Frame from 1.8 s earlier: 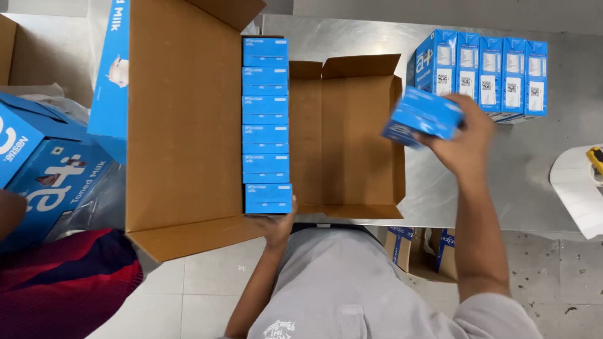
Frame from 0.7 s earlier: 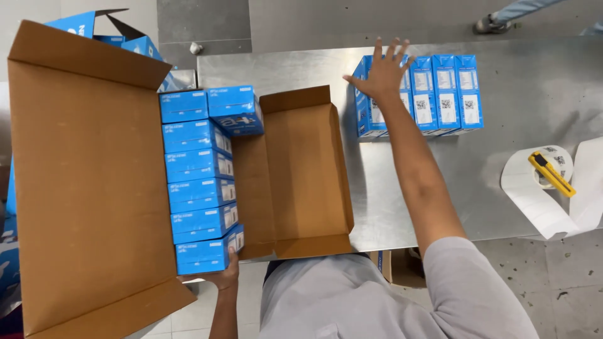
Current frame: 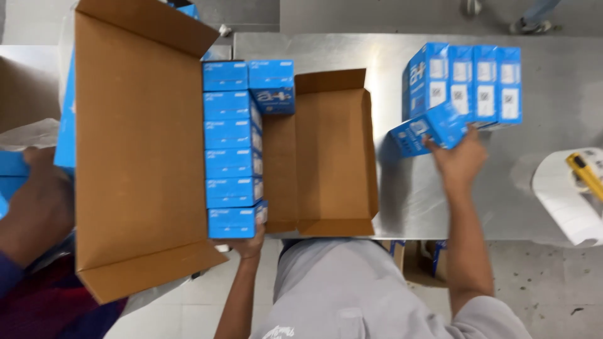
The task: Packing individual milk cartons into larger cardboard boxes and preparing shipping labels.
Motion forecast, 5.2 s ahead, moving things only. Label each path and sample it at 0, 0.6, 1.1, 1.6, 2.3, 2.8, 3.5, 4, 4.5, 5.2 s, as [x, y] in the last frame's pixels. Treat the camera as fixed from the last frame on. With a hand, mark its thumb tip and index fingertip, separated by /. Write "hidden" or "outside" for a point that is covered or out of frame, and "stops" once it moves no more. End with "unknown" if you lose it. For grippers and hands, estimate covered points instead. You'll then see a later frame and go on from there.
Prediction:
blue milk carton: [429, 130] [307, 130] [272, 109] [268, 113] stops
blue milk carton: [427, 77] [427, 77] [427, 77] [427, 77] [455, 145] [329, 163] [276, 138] [267, 143] stops
blue milk carton: [460, 80] [460, 80] [460, 80] [460, 80] [460, 80] [460, 80] [460, 80] [460, 80] [442, 123] [273, 189]
left hand: [261, 219]/[225, 219] [266, 220]/[231, 218] [264, 222]/[224, 228] [252, 227]/[218, 224] [269, 218]/[235, 220] [268, 217]/[234, 214] [265, 225]/[245, 216] [250, 234]/[223, 227] [265, 225]/[241, 222] [264, 230]/[230, 231]
right hand: [424, 141]/[481, 122] [307, 145]/[327, 111] [277, 120]/[301, 88] [409, 65]/[449, 32] [446, 153]/[480, 149] [348, 172]/[353, 149] [282, 151]/[301, 134] [434, 71]/[478, 39] [434, 120]/[461, 89] [287, 196]/[282, 172]

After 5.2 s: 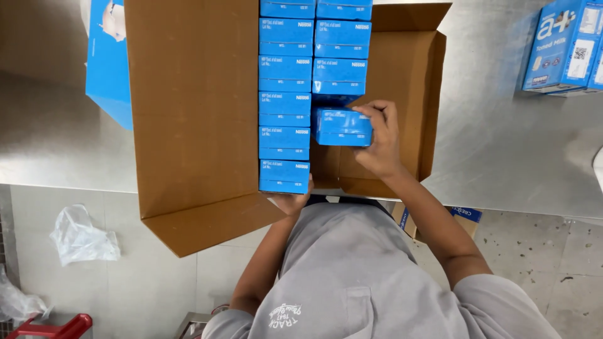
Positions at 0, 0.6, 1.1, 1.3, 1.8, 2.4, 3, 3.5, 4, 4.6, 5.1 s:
blue milk carton: [343, 127] [329, 107] stops
blue milk carton: [563, 47] [563, 47] [572, 27] [567, 34] [392, 169] [330, 144] [316, 143] stops
blue milk carton: [596, 57] [596, 57] [596, 57] [596, 57] [596, 57] [596, 57] [570, 55] [455, 170] [347, 172] [316, 173] [288, 173]
blue cardboard milk box with lid: [287, 99] [287, 99] [287, 99] [287, 99] [287, 99] [287, 99] [287, 99] [287, 99] [287, 99] [287, 99] [238, 99]
left hand: [310, 175]/[276, 170] [288, 179]/[255, 176] [286, 177]/[256, 172] [292, 166]/[260, 165] [305, 167]/[275, 160] [302, 175]/[286, 160] [275, 180]/[249, 171] [277, 169]/[245, 162] [295, 188]/[289, 175] [293, 186]/[280, 170] [320, 204]/[265, 186]
right hand: [352, 138]/[356, 109] [398, 98]/[431, 59] [537, 45]/[600, 30] [543, 46]/[576, 39] [383, 168]/[393, 148] [327, 147]/[346, 124] [550, 64]/outside [462, 170]/[469, 136] [333, 182]/[345, 165] [321, 200]/[322, 161] [371, 143]/[372, 140]

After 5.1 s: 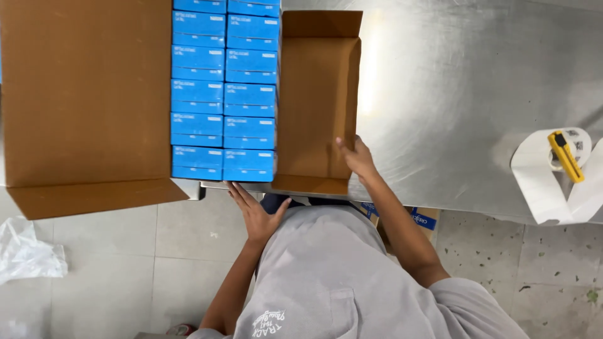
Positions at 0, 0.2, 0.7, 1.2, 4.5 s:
blue cardboard milk box with lid: [203, 99] [199, 102] [197, 100] [199, 94] [282, 64]
left hand: [290, 201]/[232, 184] [284, 197]/[239, 183] [281, 200]/[277, 187] [284, 205]/[280, 192] [282, 182]/[277, 181]
right hand: [338, 140]/[341, 138] [339, 141]/[341, 139] [340, 132]/[343, 130] [337, 18]/[357, 16] [392, 190]/[415, 177]

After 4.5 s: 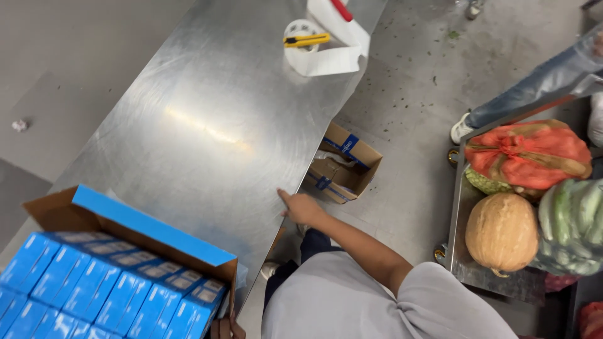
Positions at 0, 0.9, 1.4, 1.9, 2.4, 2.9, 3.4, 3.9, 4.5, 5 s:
blue cardboard milk box with lid: [118, 282] [123, 335] outside outside [120, 327] outside outside outside outside [39, 338]
left hand: [231, 315]/[230, 318] [253, 315]/[249, 314] [245, 327]/outside outside outside [239, 320]/outside [219, 309]/outside outside outside unknown
right hand: [281, 215]/[280, 187] [108, 213]/[106, 202] [71, 267]/[58, 229] [72, 247]/[79, 236] [78, 207]/[81, 213] [54, 238]/[71, 237] [82, 235]/[87, 244] [149, 231]/[152, 234] outside/[157, 314] [191, 338]/[177, 309]

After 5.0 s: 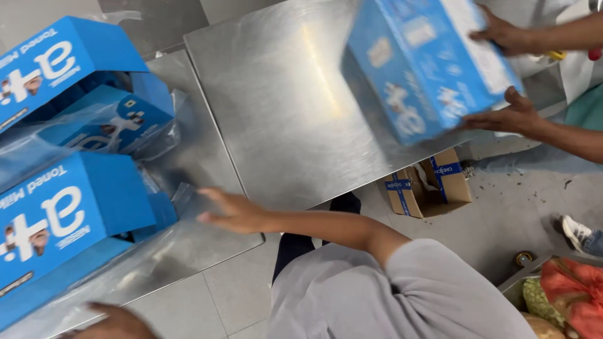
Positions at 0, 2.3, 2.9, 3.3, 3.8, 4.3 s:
plastic-wrapped blue milk box: [429, 66] [394, 16] [394, 19] [357, 37] [328, 93] [309, 114]
right hand: [207, 219]/[205, 189] [472, 8]/[458, 16] outside/[463, 3] [445, 65]/[430, 66] [416, 131]/[405, 138] [408, 130]/[395, 134]

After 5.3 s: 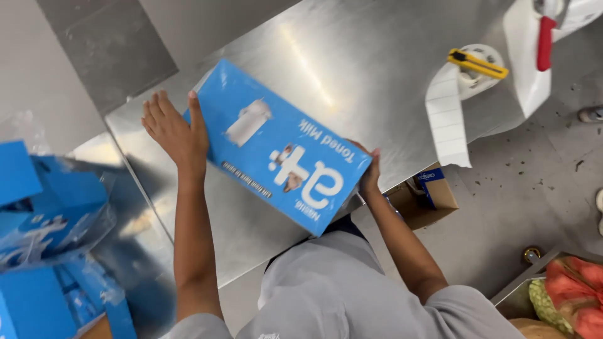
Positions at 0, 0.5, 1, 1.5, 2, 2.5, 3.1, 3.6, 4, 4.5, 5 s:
plastic-wrapped blue milk box: [281, 148] [232, 153] [168, 212] [132, 207] stops
yellow utility knife: [478, 64] [478, 64] [478, 64] [478, 64] [472, 55] [386, 79] [210, 176] [196, 180] [201, 169] [207, 166] [188, 181]
thick white label roll: [477, 70] [477, 70] [477, 70] [477, 70] [464, 71] [394, 100] [246, 168] [242, 166] [242, 156] stops
thin white label roll: [549, 9] [527, 17] [515, 22] [506, 25] [503, 40] [435, 66] [260, 139] [261, 138] [270, 133] stops
long knife with red handle: [546, 24] [546, 24] [546, 24] outside outside [460, 7] [224, 123] [234, 123] [332, 39] [360, 6] [332, 18]
left hand: [192, 98]/[165, 95] [175, 73]/[185, 81] [87, 170]/[69, 161] [376, 92]/[396, 73] [441, 96]/[458, 94] [372, 113]/[378, 115] [238, 186]/[237, 168] [228, 183]/[224, 171] [234, 179]/[224, 170] stops
right hand: [374, 148]/[346, 145] [286, 224]/[285, 198] [380, 101]/[385, 94] [489, 41]/[521, 32] [485, 59]/[494, 48] [439, 79]/[442, 73] [265, 156]/[265, 152] [269, 160]/[266, 144] [351, 76]/[346, 61] [370, 36]/[376, 12] [287, 127]/[279, 114]

